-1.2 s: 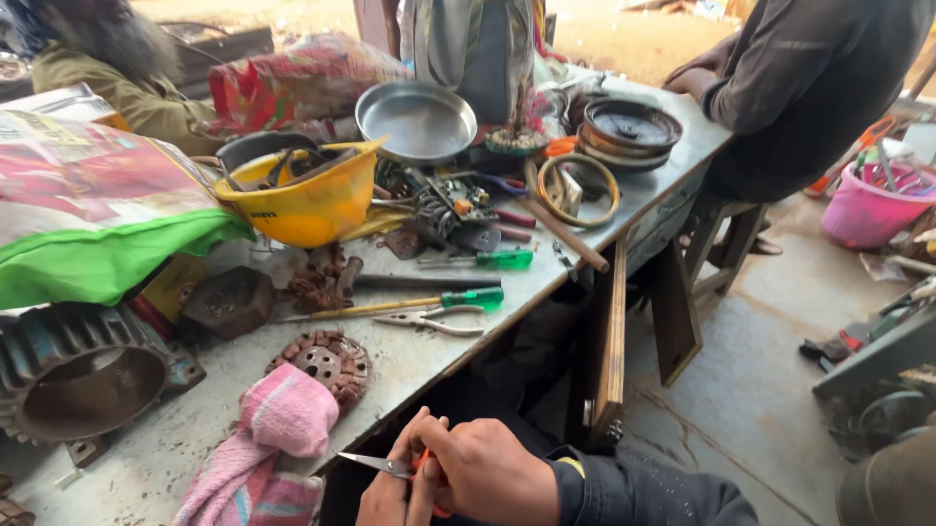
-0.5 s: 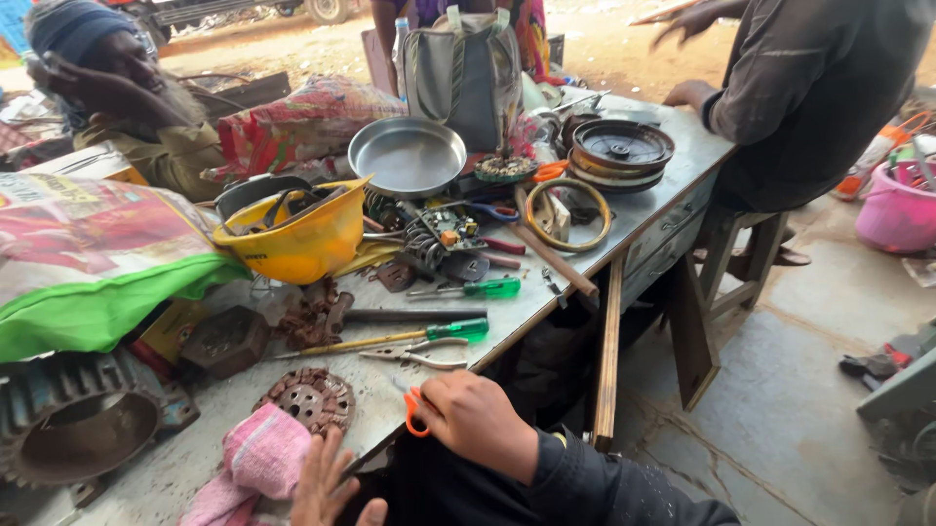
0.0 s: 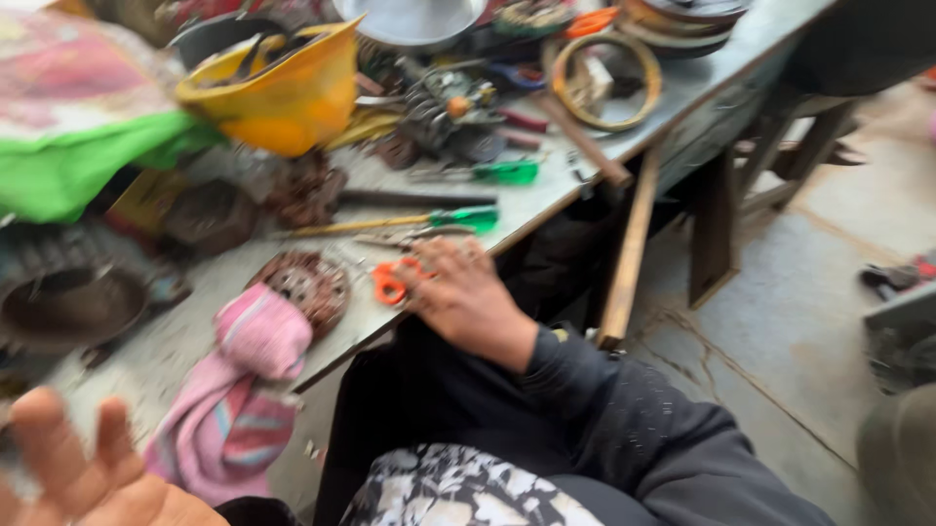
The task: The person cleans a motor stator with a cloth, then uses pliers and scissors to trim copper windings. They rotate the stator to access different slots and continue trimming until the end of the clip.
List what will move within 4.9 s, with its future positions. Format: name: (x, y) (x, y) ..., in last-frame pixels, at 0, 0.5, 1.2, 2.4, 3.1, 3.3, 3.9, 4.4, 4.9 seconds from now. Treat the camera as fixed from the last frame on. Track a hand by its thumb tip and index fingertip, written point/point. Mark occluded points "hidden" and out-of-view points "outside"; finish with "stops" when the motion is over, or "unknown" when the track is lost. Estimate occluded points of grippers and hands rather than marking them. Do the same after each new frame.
pink striped cloth: (237, 392) (261, 356) (281, 351) (273, 356) stops
long yellow-shaft screwdriver with green handle: (395, 224) (395, 224) (395, 224) (410, 227) (438, 198) (448, 167) (446, 99) (496, 91) (513, 92)
left hand: (53, 426)/(4, 380) (280, 381)/(267, 313) (298, 378)/(282, 315) (283, 382)/(276, 318) (300, 366)/(277, 302) (300, 363)/(275, 301) stops
right hand: (409, 305)/(398, 266) (453, 260)/(446, 234) (462, 248)/(452, 223) (493, 231)/(486, 208) (533, 206)/(515, 176) (555, 191)/(537, 162) (534, 204)/(532, 169) (540, 200)/(525, 207) (540, 195)/(516, 183)

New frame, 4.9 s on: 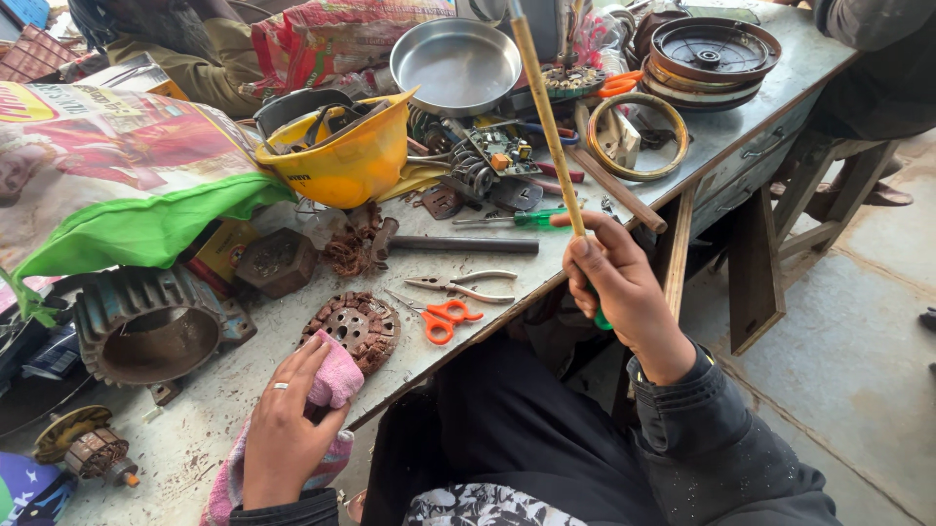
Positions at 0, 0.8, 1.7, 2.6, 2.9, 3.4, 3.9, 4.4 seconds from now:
pink striped cloth: (326, 392) (326, 392) (325, 387) (311, 367) (300, 368) (300, 377) (303, 387) (314, 363)
round rusty motor stator: (352, 329) (352, 329) (351, 326) (323, 298) (317, 311) (304, 359) (303, 362) (324, 341)
long yellow-shaft screwdriver with green handle: (554, 149) (543, 164) (518, 164) (557, 177) (512, 205) (473, 309) (502, 340) (513, 326)
left hand: (345, 403)/(323, 343) (346, 407)/(321, 343) (340, 394)/(324, 343) (277, 277)/(261, 274) (205, 290)/(265, 278) (190, 312)/(270, 324) (181, 314)/(262, 333) (237, 269)/(303, 290)
right hand: (582, 241)/(557, 230) (571, 257)/(545, 248) (570, 264)/(545, 251) (585, 260)/(567, 249) (560, 275)/(545, 263) (554, 332)/(527, 301) (590, 346)/(549, 320) (596, 342)/(559, 310)

